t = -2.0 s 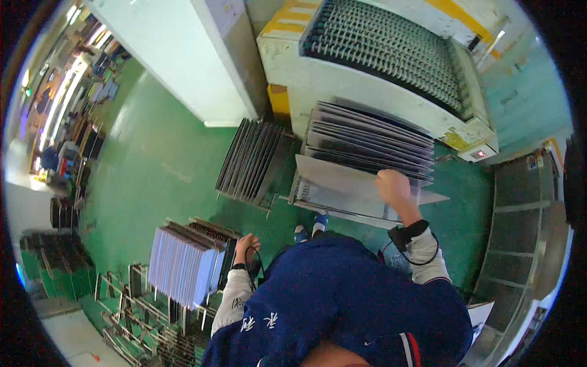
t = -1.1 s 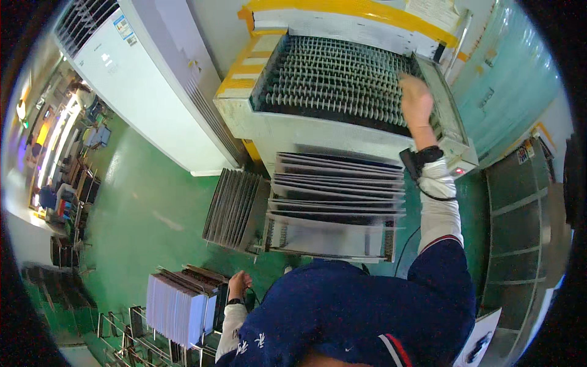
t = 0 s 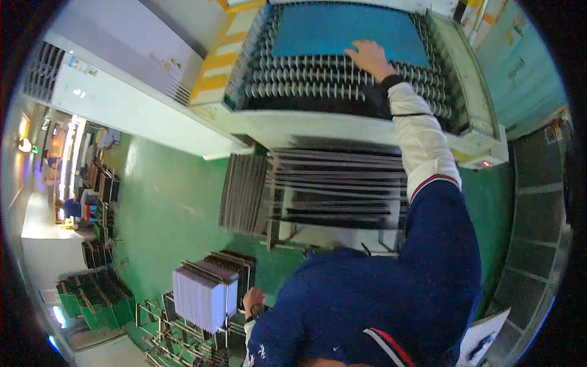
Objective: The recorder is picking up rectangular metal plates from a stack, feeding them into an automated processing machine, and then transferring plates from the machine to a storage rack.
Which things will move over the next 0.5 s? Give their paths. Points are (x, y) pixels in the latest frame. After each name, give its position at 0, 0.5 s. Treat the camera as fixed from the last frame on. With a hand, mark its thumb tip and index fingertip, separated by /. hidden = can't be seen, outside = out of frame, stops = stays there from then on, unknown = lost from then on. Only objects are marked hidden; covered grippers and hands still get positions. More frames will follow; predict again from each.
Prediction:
left hand: (258, 288)/(258, 290) (248, 267)/(251, 268)
right hand: (346, 51)/(353, 44) (386, 157)/(384, 151)

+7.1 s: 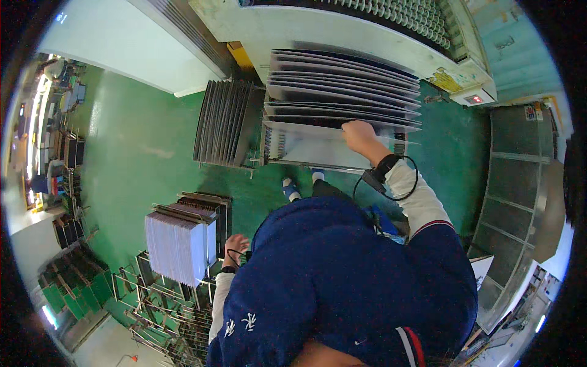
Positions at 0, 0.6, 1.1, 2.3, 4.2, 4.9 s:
blue-faced metal plate: (335, 132) (404, 18) outside outside outside outside
right hand: (342, 135)/(347, 133) (489, 69)/(484, 62) outside outside (352, 124)/(353, 120) (354, 117)/(359, 116)

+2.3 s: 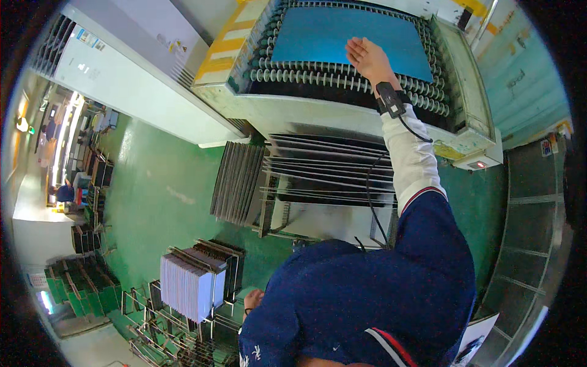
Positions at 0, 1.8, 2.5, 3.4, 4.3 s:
blue-faced metal plate: (351, 41) (348, 16) stops
blue-faced metal plate: (330, 202) (330, 203) (329, 203) (485, 41) (350, 80)
left hand: (259, 289)/(260, 289) (262, 296)/(260, 290) (249, 307)/(255, 301) unknown
right hand: (362, 39)/(353, 40) (348, 201)/(350, 196) (345, 199)/(351, 198) (495, 123)/(488, 119) (364, 127)/(356, 103)

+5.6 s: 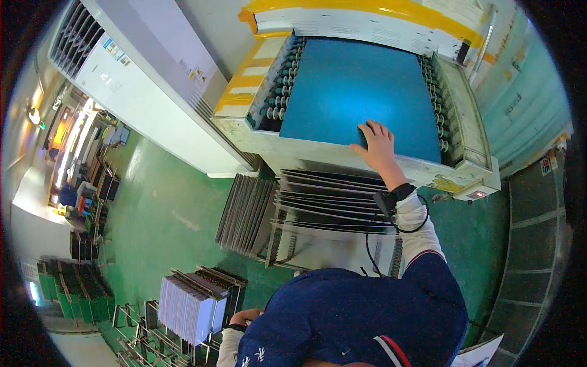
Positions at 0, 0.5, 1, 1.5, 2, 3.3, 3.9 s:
blue-faced metal plate: (360, 106) (363, 108) (362, 106) (360, 102) (355, 113) (354, 78) (354, 78)
blue-faced metal plate: (335, 229) (335, 229) (335, 229) (335, 229) (335, 229) (320, 236) (332, 236)
left hand: (266, 323)/(268, 318) (265, 324)/(267, 319) (266, 324)/(268, 319) (266, 322)/(268, 317) (268, 325)/(272, 319) (273, 333)/(279, 327) (274, 320)/(278, 317)
right hand: (354, 146)/(363, 125) (353, 146)/(363, 125) (352, 144)/(362, 123) (352, 137)/(361, 118) (353, 146)/(360, 130) (341, 249)/(337, 237) (347, 247)/(343, 233)

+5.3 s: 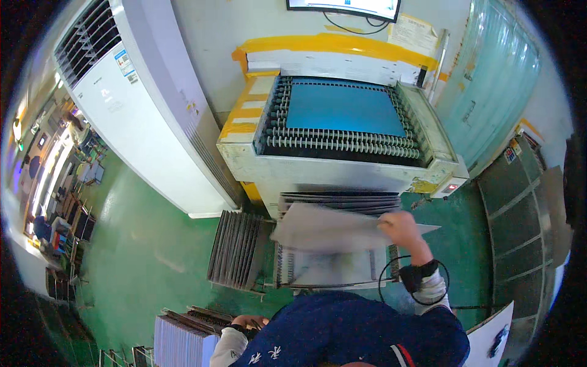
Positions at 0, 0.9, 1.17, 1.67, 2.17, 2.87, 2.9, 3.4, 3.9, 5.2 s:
blue-faced metal plate: (339, 229) (361, 143) (349, 165) (348, 161) (346, 156) (345, 154) (345, 154) (344, 152) (344, 149) (343, 141)
left hand: (263, 327)/(269, 325) (271, 332)/(274, 330) (273, 333)/(276, 332) (276, 334)/(278, 334) (277, 334)/(278, 334) (275, 333)/(277, 331) (275, 334)/(277, 331) (281, 329)/(285, 328) (278, 332)/(278, 336) (280, 341)/(280, 342)
right hand: (381, 227)/(380, 221) (407, 181)/(404, 165) (364, 208)/(359, 190) (354, 205)/(354, 185) (351, 199)/(352, 178) unknown

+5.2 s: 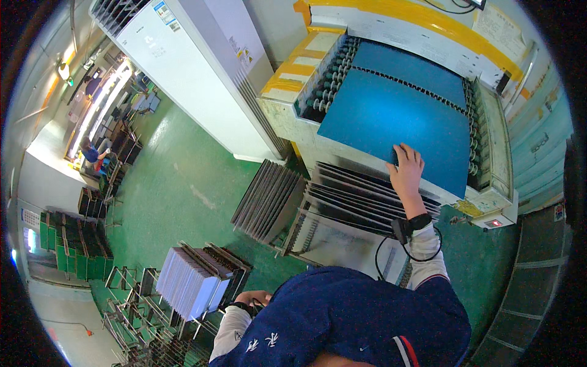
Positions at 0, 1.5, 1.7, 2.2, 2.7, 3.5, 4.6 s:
blue-faced metal plate: (399, 127) (396, 115) stops
blue-faced metal plate: (358, 229) (352, 230) (353, 229) (357, 226) (361, 224) (354, 226) (451, 134)
left hand: (270, 305)/(271, 305) (265, 306)/(271, 304) (267, 307)/(273, 307) (269, 300)/(275, 300) (268, 301)/(277, 297) (280, 303)/(286, 298) (283, 281)/(288, 283)
right hand: (390, 165)/(398, 147) (370, 239)/(374, 231) (375, 236)/(380, 235) (378, 231)/(384, 230) (381, 228)/(387, 226) (374, 233)/(379, 233) (474, 227)/(480, 209)

